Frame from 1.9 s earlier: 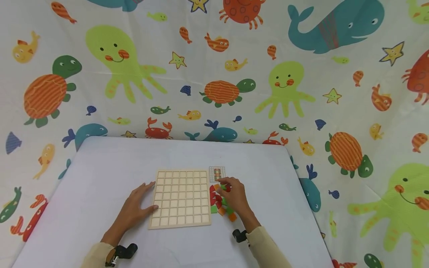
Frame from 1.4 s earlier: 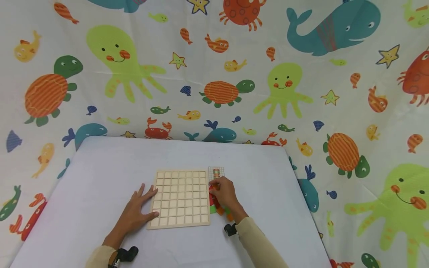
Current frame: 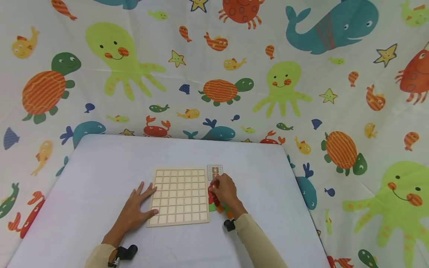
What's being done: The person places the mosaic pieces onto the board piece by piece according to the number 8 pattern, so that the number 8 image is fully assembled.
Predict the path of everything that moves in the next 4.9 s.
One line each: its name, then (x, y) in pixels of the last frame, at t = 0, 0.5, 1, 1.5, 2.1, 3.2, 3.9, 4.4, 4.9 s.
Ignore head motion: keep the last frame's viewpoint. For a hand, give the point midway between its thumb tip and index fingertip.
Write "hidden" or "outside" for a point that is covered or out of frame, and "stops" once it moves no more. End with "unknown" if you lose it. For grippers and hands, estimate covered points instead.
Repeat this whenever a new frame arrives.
red quarter-circle mosaic piece: (210, 188) (212, 187) (198, 184) (177, 179) stops
orange square mosaic piece: (216, 185) (216, 185) (216, 185) (216, 185) (216, 185) (216, 185) (216, 185) (207, 180) (188, 178)
right hand: (206, 188) (206, 189) (194, 182) (174, 178) (169, 179) (210, 180) (212, 185) (203, 178) (185, 176)

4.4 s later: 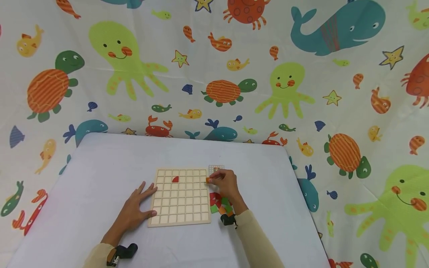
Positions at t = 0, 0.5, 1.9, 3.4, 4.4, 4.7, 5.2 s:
orange square mosaic piece: (208, 180) (190, 179) (183, 179) stops
red quarter-circle mosaic piece: (230, 188) (230, 188) (230, 188) (218, 180) (189, 178) stops
right hand: (205, 179) (187, 177) (198, 179) (213, 180) (185, 177) (184, 179) (198, 179)

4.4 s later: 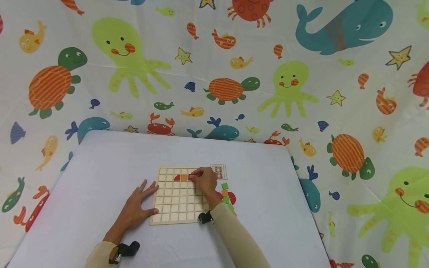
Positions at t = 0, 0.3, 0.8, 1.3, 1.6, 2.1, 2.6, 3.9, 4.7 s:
green square mosaic piece: (225, 186) (225, 186) (225, 186) (225, 186) (225, 185) (221, 184) (201, 184) (175, 184) (176, 184)
right hand: (186, 176) (186, 177) (200, 178) (220, 182) (221, 185) (218, 184) (198, 183) (174, 183) (204, 185)

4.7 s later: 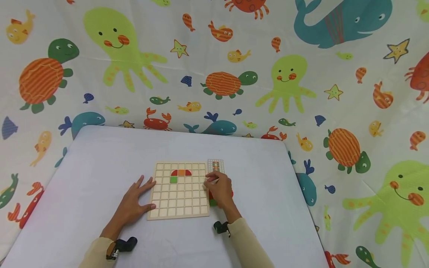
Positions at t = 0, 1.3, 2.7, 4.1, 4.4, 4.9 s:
green square mosaic piece: hidden (224, 194) (196, 180) (188, 179) stops
right hand: (201, 180) (219, 195) (193, 180) (196, 179) (208, 180) (207, 189)

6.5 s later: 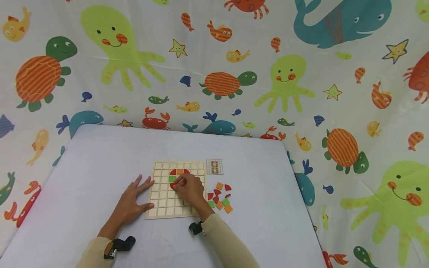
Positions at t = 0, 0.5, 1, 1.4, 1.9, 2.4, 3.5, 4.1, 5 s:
orange square mosaic piece: (220, 186) (220, 186) (220, 186) (220, 186) (219, 185) (216, 187) (180, 184) stops
right hand: (170, 185) (168, 186) (182, 183) (205, 183) (217, 187) (213, 186) (177, 183) (176, 185) (221, 184)

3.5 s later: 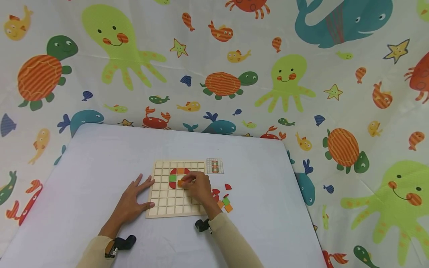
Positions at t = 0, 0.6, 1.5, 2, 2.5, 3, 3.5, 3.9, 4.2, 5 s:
red quarter-circle mosaic piece: (228, 187) (228, 187) (227, 186) (227, 186) (223, 183) (209, 183) (193, 182) (189, 183) stops
right hand: (177, 183) (177, 185) (222, 183) (223, 187) (218, 183) (204, 184) (189, 182) (184, 184) (183, 184) (202, 183)

